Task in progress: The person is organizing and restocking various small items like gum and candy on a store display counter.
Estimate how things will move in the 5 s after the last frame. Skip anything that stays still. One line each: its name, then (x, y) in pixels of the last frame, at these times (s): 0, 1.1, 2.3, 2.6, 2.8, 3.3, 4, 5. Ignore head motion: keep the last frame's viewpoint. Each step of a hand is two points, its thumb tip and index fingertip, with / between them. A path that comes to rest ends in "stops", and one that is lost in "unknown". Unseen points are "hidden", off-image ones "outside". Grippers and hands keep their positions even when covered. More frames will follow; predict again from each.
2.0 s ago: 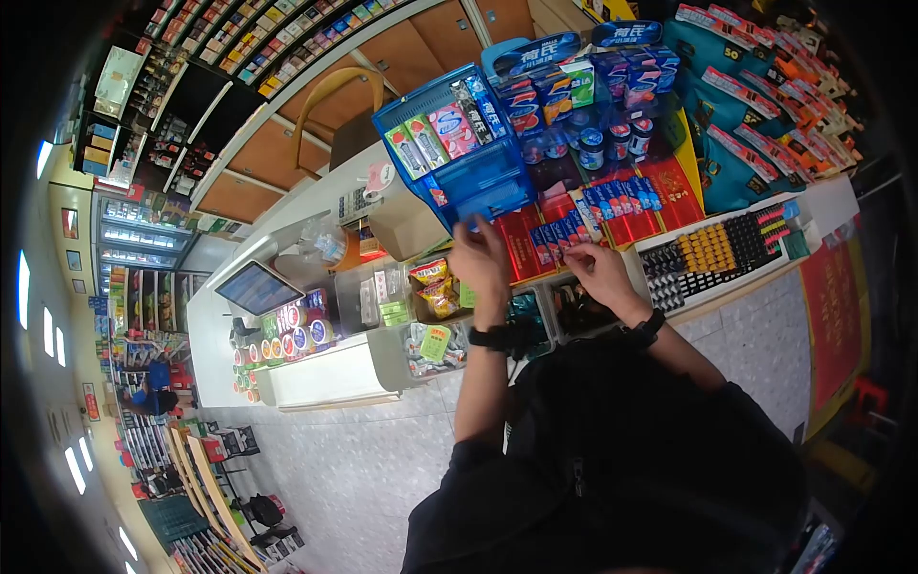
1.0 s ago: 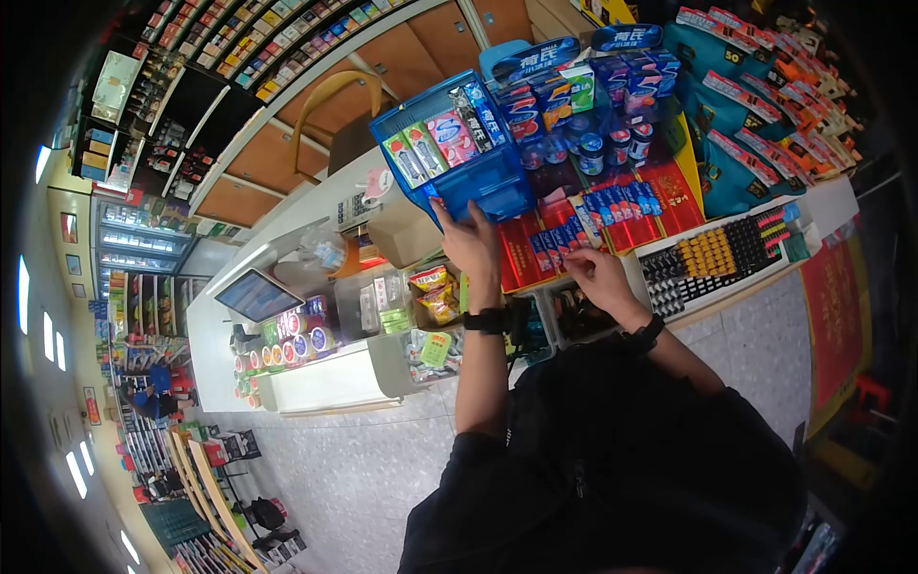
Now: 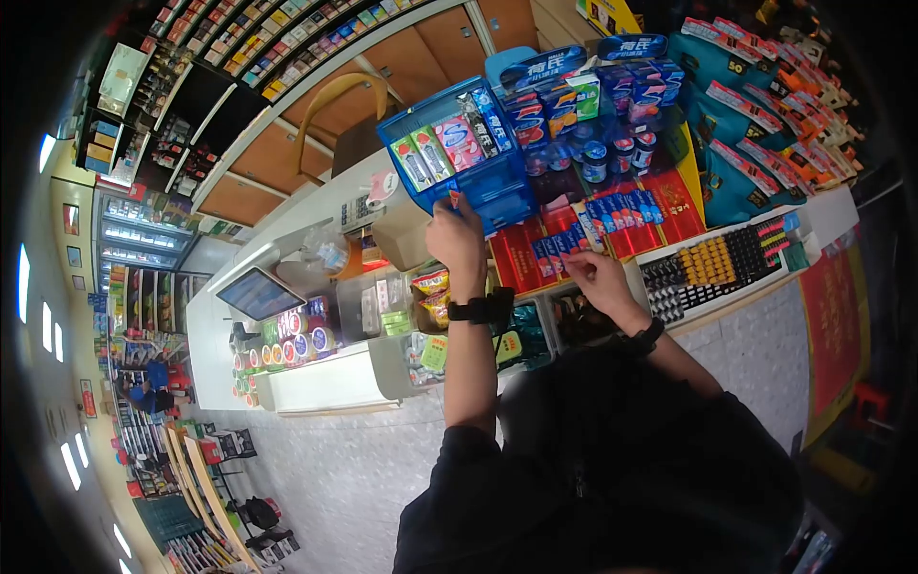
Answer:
blue mint candy stick: (492, 121) (492, 121) (485, 109) (485, 109) (487, 115) (482, 117) (531, 252) hidden
black mint candy stick: (478, 126) (478, 126) (478, 126) (478, 126) (478, 126) (478, 126) (478, 126) (509, 213)
blue and red candy stick: (455, 201) (527, 253) (569, 245) stops
left hand: (460, 196)/(449, 205) (538, 261)/(538, 275) (509, 285)/(507, 285) (502, 291)/(503, 291) (500, 293)/(501, 293) (506, 291)/(506, 294) (525, 261)/(541, 269) (484, 269)/(509, 269)
right hand: (570, 268)/(570, 261) (595, 262)/(597, 259) (480, 113)/(482, 86) (475, 103)/(476, 74) (478, 108)/(478, 81) (488, 136)/(488, 105) (521, 233)/(522, 220) (510, 253)/(527, 247)

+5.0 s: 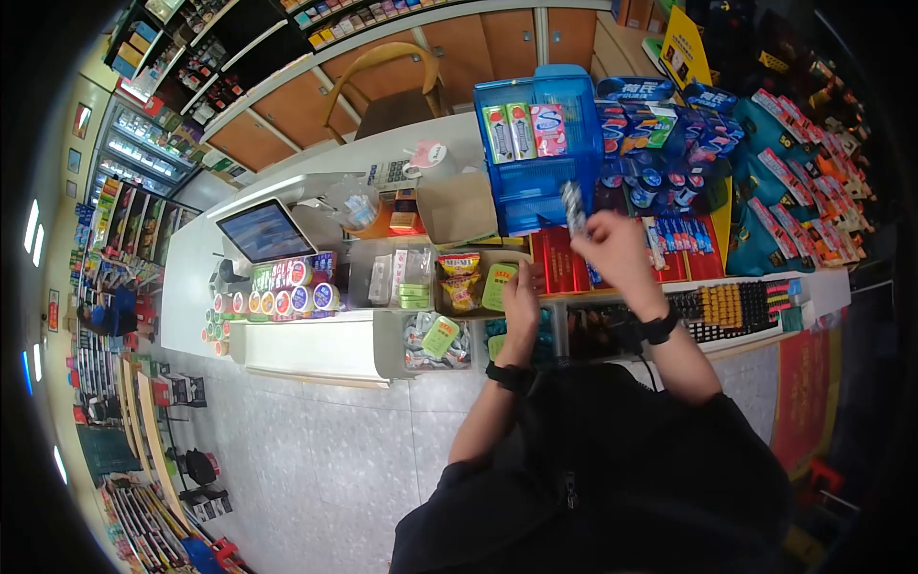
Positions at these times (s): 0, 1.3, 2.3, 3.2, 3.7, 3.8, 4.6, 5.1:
pink gum pack: (549, 129) (549, 129) (549, 129) (585, 233) (581, 254) (578, 258) hidden hidden
green gum pack: (521, 131) (521, 131) (521, 131) (521, 131) (521, 131) (521, 131) (515, 124) (555, 258)
black mint candy stick: (574, 210) (595, 256) stops
left hand: (523, 261)/(543, 267) (593, 262)/(588, 259) (568, 266)/(571, 259) (546, 267)/(554, 268) (568, 263)/(573, 264) (568, 261)/(573, 264) (522, 264)/(540, 264) (519, 266)/(538, 271)
right hand: (567, 248)/(581, 247) (667, 264)/(673, 252) (555, 143)/(572, 123) (586, 252)/(593, 251) (588, 262)/(596, 252) (584, 244)/(590, 236) (501, 146)/(519, 140) (548, 274)/(562, 258)

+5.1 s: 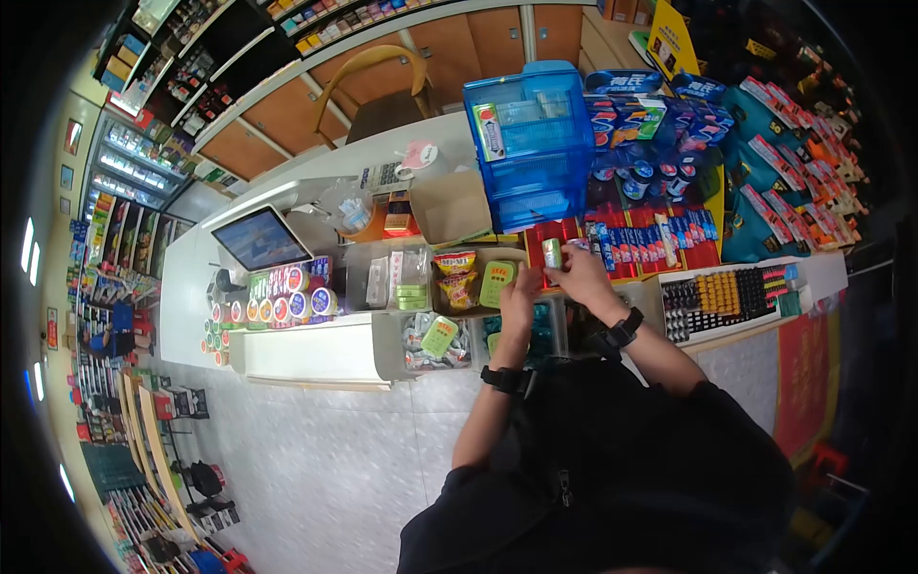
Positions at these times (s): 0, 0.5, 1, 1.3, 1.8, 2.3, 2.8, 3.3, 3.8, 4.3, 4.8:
green gum pack: (489, 132) (489, 132) (488, 131) (534, 175) (534, 265) (542, 264) stops
blue and red candy stick: hidden hidden hidden hidden (684, 232) (684, 232) (684, 232) (684, 232) (684, 232) (685, 233) (612, 250)
left hand: (517, 263)/(535, 267) (538, 265)/(552, 271) (529, 269)/(542, 272) (514, 267)/(531, 270) (517, 268)/(533, 280) (531, 271)/(537, 284) (533, 273)/(539, 284) (624, 274)/(616, 291) (633, 280)/(627, 289) (617, 276)/(609, 284) (593, 256)/(585, 263)
right hand: (546, 270)/(559, 253) (545, 225)/(550, 215) (481, 149)/(500, 132) (531, 190)/(534, 182) (540, 274)/(546, 270) (598, 274)/(600, 270) (650, 276)/(652, 272) (697, 255)/(702, 234) (687, 245)/(693, 240) (680, 243)/(685, 245) (619, 260)/(615, 257)

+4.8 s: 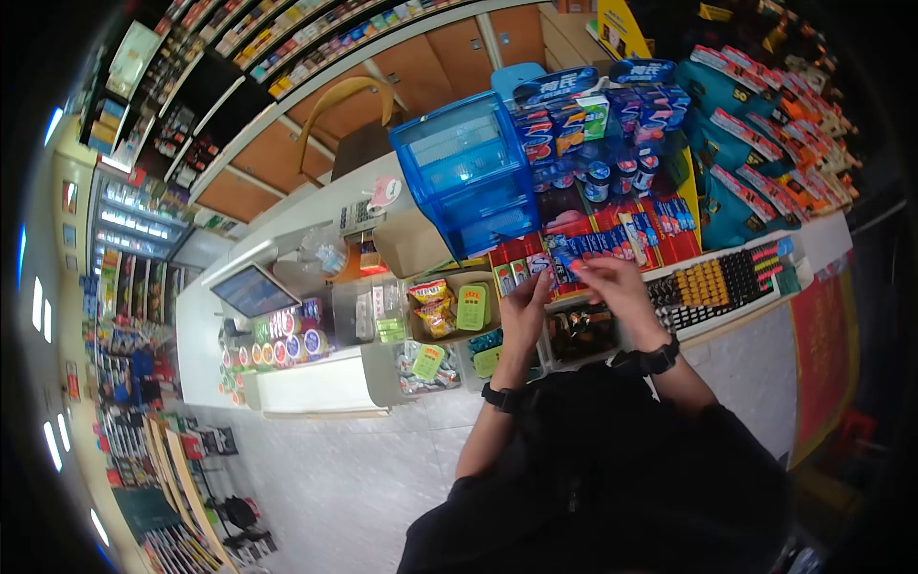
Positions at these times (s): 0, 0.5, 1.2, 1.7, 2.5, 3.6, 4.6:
blue and red candy stick: (569, 263) (509, 223) (520, 220) stops
blue and red candy stick: (650, 224) (650, 224) (650, 224) (648, 230) (568, 253) (510, 225) (515, 222)
blue and red candy stick: (640, 228) (640, 228) (640, 228) (640, 228) (640, 228) (640, 228) (557, 258)
left hand: (546, 274)/(545, 279) (515, 218)/(507, 220) (524, 216)/(513, 223) (562, 238)/(551, 242) (567, 264)/(564, 265) (511, 218)/(502, 224) (561, 269)/(558, 267)
right hand: (575, 272)/(574, 268) (585, 259)/(585, 255) (651, 237)/(659, 233) (652, 243)/(657, 230) (581, 269)/(583, 256) (652, 239)/(659, 238) (576, 273)/(581, 269)

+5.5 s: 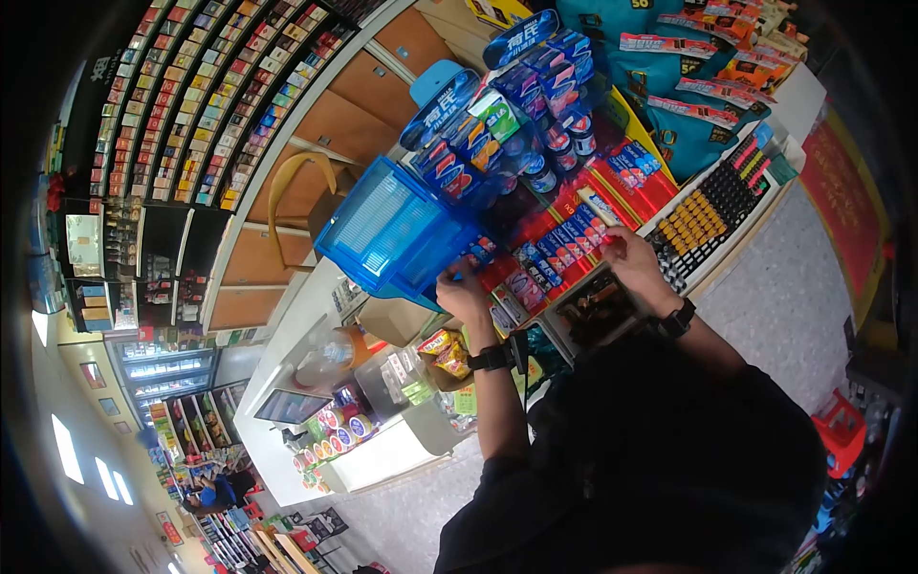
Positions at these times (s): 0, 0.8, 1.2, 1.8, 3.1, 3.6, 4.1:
blue and red candy stick: (591, 224) (589, 222) (533, 282) (458, 267) stops
blue and red candy stick: (582, 231) (582, 231) (582, 231) (582, 231) (551, 259) (458, 293) (453, 277)
left hand: (461, 259)/(453, 264) (508, 276)/(503, 278) (542, 288)/(542, 296) (458, 272)/(455, 272) (539, 280)/(533, 280) (460, 286)/(454, 289) (449, 275)/(443, 276)
right hand: (601, 246)/(606, 231) (596, 231)/(604, 221) (556, 294)/(558, 282) (587, 253)/(594, 241) (562, 278)/(562, 266) (559, 279)/(559, 266) (585, 254)/(598, 238)

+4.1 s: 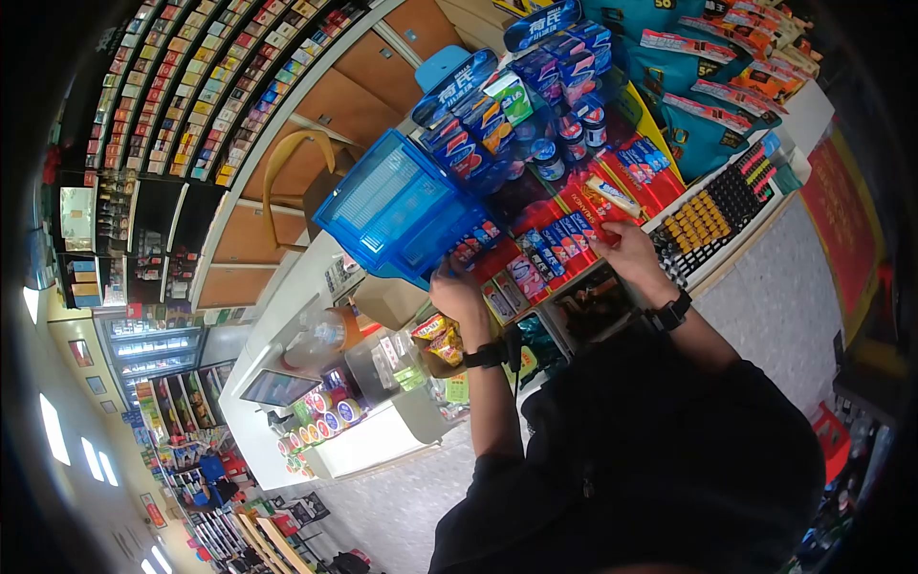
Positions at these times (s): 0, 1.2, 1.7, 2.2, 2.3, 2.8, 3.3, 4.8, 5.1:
blue and red candy stick: (581, 230) (513, 284) (438, 281) (439, 279) (438, 280) (429, 288) stops
blue and red candy stick: (572, 235) (572, 235) (572, 235) (572, 235) (572, 235) (571, 237) (570, 241) (436, 281) (435, 277)
left hand: (451, 257)/(444, 258) (520, 293)/(513, 286) (444, 273)/(437, 275) (448, 269)/(442, 268) (451, 269)/(442, 268) (484, 284)/(475, 282) (501, 298)/(481, 296) (467, 314)/(485, 311) (474, 314)/(491, 318)
right hand: (591, 244)/(604, 230) (544, 300)/(542, 286) (579, 258)/(579, 246) (578, 250)/(589, 231) (574, 252)/(584, 232) (576, 249)/(583, 236) (580, 245)/(588, 228) (439, 279)/(446, 273) (497, 276)/(504, 269)

